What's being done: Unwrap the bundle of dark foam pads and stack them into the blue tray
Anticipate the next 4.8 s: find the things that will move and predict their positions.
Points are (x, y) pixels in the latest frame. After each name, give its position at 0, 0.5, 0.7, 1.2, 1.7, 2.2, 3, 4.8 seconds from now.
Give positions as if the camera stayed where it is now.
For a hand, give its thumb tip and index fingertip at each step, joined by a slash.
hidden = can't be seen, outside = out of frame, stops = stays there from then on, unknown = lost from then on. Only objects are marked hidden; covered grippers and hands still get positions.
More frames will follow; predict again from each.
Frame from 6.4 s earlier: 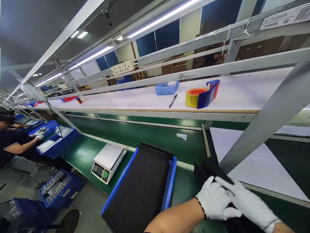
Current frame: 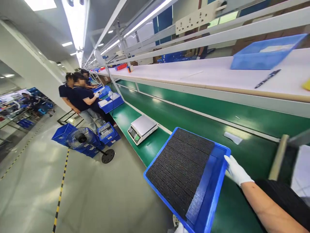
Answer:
small stack of dark foam pads: (286, 202) (286, 202) (286, 202) (286, 202) (286, 202) (290, 217) (245, 195) (211, 175)

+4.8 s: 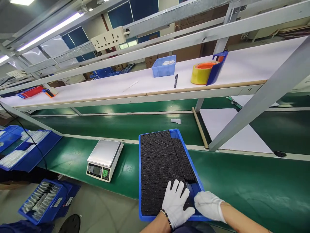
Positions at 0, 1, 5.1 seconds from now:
left hand: (193, 211)/(189, 190) (175, 199)/(168, 183) outside

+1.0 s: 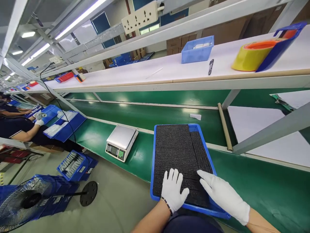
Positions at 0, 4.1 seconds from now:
left hand: (188, 190)/(182, 174) outside
right hand: (202, 179)/(195, 173) outside

